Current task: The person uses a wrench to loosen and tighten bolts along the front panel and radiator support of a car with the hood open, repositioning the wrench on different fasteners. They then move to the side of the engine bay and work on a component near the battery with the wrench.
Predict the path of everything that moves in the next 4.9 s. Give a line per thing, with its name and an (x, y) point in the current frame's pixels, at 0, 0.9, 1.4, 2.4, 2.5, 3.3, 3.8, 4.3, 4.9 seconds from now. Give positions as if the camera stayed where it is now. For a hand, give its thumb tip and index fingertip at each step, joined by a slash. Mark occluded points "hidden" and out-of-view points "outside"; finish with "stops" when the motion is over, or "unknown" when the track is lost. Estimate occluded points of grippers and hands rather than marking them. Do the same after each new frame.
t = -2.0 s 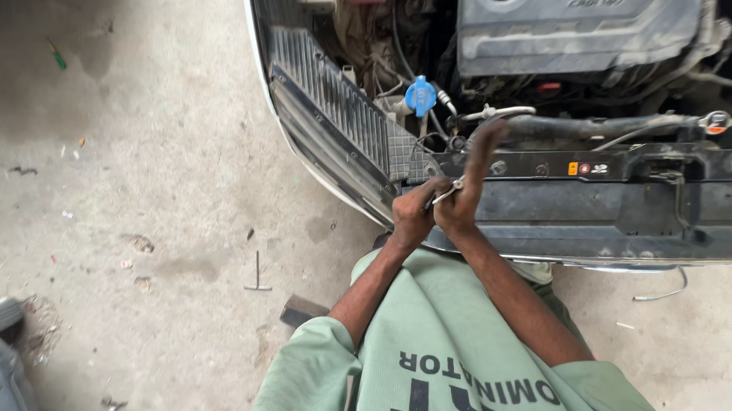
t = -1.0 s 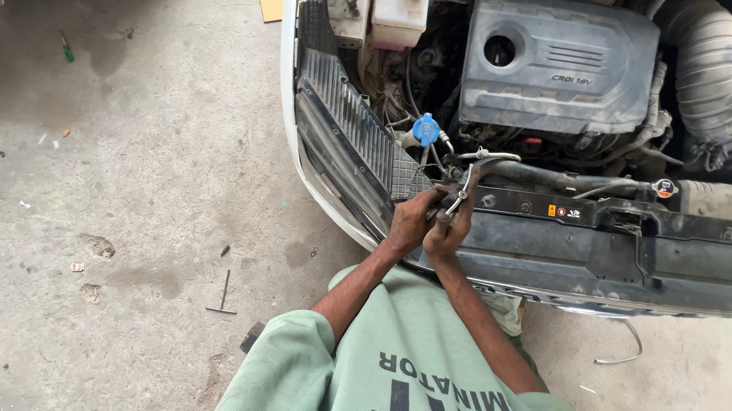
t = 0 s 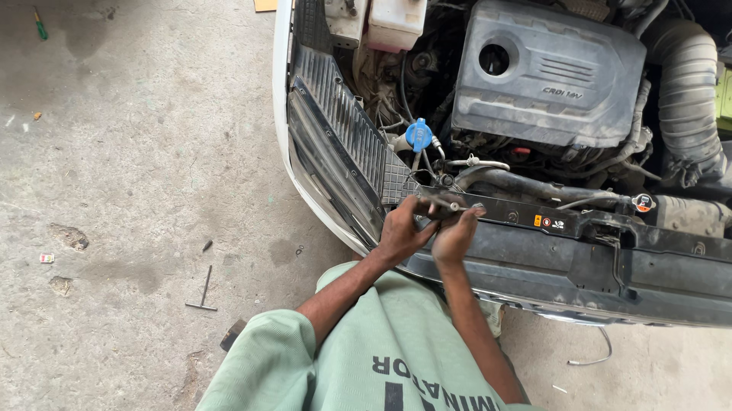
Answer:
T-handle socket wrench: (447, 209) (434, 210) (439, 206) (423, 212) (426, 217) (428, 209) (437, 227) (422, 219) (430, 227)
left hand: (437, 222)/(424, 205) (429, 227)/(429, 215) (435, 217)/(429, 207) (436, 214)/(423, 207) (438, 213)/(422, 210) (429, 216)/(431, 206) (423, 233)/(438, 211) (432, 223)/(427, 202) (413, 225)/(420, 217)
right hand: (480, 211)/(442, 198) (449, 230)/(435, 198) (456, 198)/(473, 186) (452, 231)/(458, 216) (486, 227)/(478, 212) (390, 219)/(462, 196) (469, 229)/(430, 223) (431, 229)/(416, 214) (412, 222)/(433, 215)

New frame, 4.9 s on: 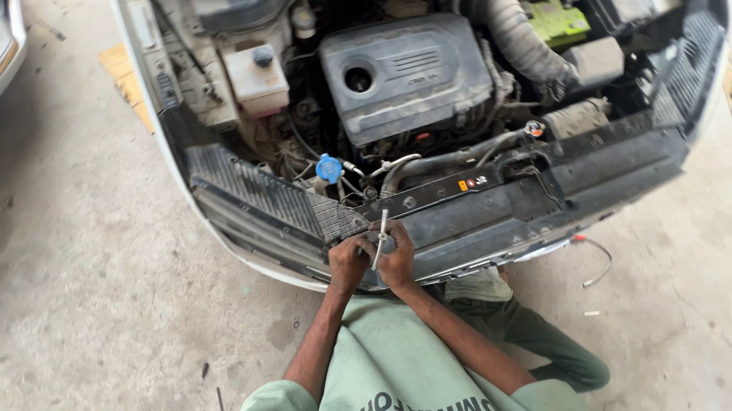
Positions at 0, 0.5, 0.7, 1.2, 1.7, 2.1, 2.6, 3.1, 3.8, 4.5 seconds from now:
T-handle socket wrench: (379, 239) (369, 228) (361, 238) (379, 235) (386, 219) (442, 239) (529, 278) (609, 293) (654, 299) (676, 232)
left hand: (366, 245)/(366, 235) (353, 244)/(357, 231) (354, 246)/(357, 235) (360, 245)/(352, 229) (358, 242)/(351, 236) (355, 239)/(341, 240) (329, 250)/(314, 262) (310, 244)/(298, 261) (321, 245)/(308, 249) (317, 260)/(318, 272)
right hand: (358, 244)/(374, 229) (364, 242)/(367, 216) (352, 249)/(359, 227) (357, 239)/(362, 227) (370, 225)/(369, 214) (422, 237)/(425, 235) (511, 270)/(514, 266) (591, 284)/(594, 280) (634, 288)/(642, 284) (655, 229)/(658, 221)

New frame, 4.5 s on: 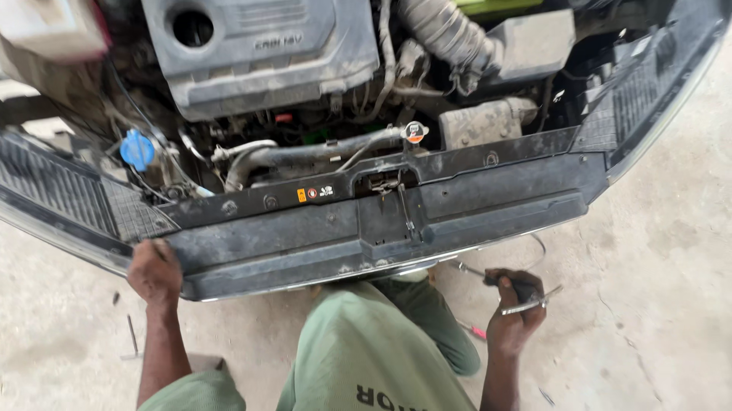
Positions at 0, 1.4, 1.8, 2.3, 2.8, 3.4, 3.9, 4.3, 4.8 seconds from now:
T-handle socket wrench: (522, 291) (546, 218) (534, 208) (482, 166) (462, 174) (460, 174) stops
left hand: (155, 239)/(156, 252) (422, 188)/(418, 183) (431, 191)/(429, 185) (433, 186)/(439, 178) (443, 191)/(438, 180) (443, 187)/(443, 176) (443, 188)/(447, 170) stops
right hand: (504, 281)/(510, 274) (525, 217)/(530, 212) (513, 206)/(518, 198) (476, 175)/(477, 165) (459, 188)/(457, 174) (454, 187)/(460, 171) (441, 185)/(453, 167) (444, 184)/(464, 161) (452, 196)/(453, 170)

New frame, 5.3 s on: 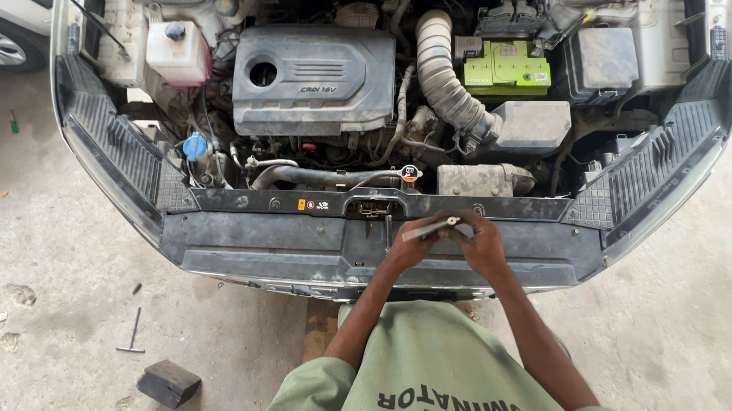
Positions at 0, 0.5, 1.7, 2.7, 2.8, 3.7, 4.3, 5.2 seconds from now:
T-handle socket wrench: (444, 225) (448, 216) (415, 222) (443, 236) (445, 237) (432, 244) (446, 216) (440, 218)
left hand: (441, 235)/(443, 220) (440, 231)/(442, 214) (453, 230)/(445, 214) (456, 239)/(452, 240) (459, 239)/(451, 236) (468, 232)/(465, 221) (466, 222)/(459, 211) (456, 222)/(454, 218)
right hand: (440, 232)/(446, 215) (446, 227)/(448, 213) (413, 232)/(429, 215) (457, 229)/(482, 222) (459, 231)/(488, 235) (426, 267)/(429, 239) (423, 200)/(426, 215) (452, 212)/(462, 211)

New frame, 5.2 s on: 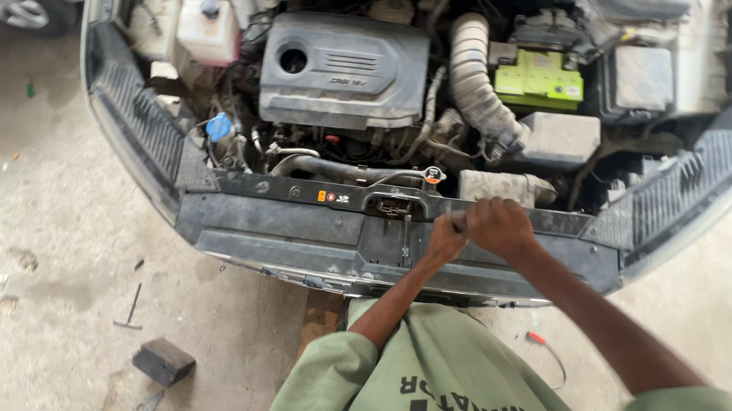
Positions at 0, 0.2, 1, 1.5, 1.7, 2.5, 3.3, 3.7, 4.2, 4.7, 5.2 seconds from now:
left hand: (475, 228)/(473, 225) (479, 231)/(472, 222) (473, 234)/(466, 225) (476, 230)/(475, 228) (479, 230)/(478, 229) (466, 231)/(463, 234) (477, 236)/(475, 222) (475, 236)/(466, 240) (465, 233)/(464, 230) (477, 247)/(476, 236) (474, 238)/(473, 228)
right hand: (473, 218)/(483, 218) (471, 196)/(491, 223) (462, 217)/(470, 218) (480, 228)/(461, 214) (478, 231)/(455, 212) (457, 230)/(469, 239) (454, 230)/(464, 218) (479, 221)/(487, 203) (462, 226)/(465, 211) (483, 224)/(474, 205) (463, 227)/(481, 219)

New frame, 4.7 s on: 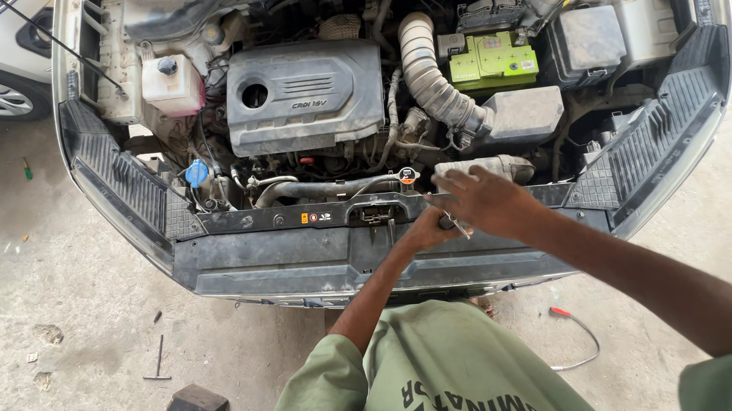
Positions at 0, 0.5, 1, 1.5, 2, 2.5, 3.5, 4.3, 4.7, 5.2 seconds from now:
T-handle socket wrench: (451, 219) (446, 219) (447, 217) (447, 218) (450, 199) (440, 214) (444, 222) (436, 223) (432, 223) (450, 223)
left hand: (466, 235)/(464, 225) (462, 227)/(459, 218) (472, 230)/(464, 223) (469, 229)/(470, 221) (473, 211)/(470, 204) (463, 217)/(458, 216) (448, 232)/(444, 223) (450, 232)/(451, 224) (434, 233)/(434, 207) (429, 229)/(452, 217)
right hand: (459, 214)/(447, 197) (443, 220)/(459, 208) (460, 220)/(470, 212) (463, 218)/(464, 209) (475, 211)/(453, 191) (460, 219)/(451, 208) (441, 216)/(444, 196) (444, 227)/(452, 210) (427, 228)/(431, 214) (450, 231)/(462, 203)

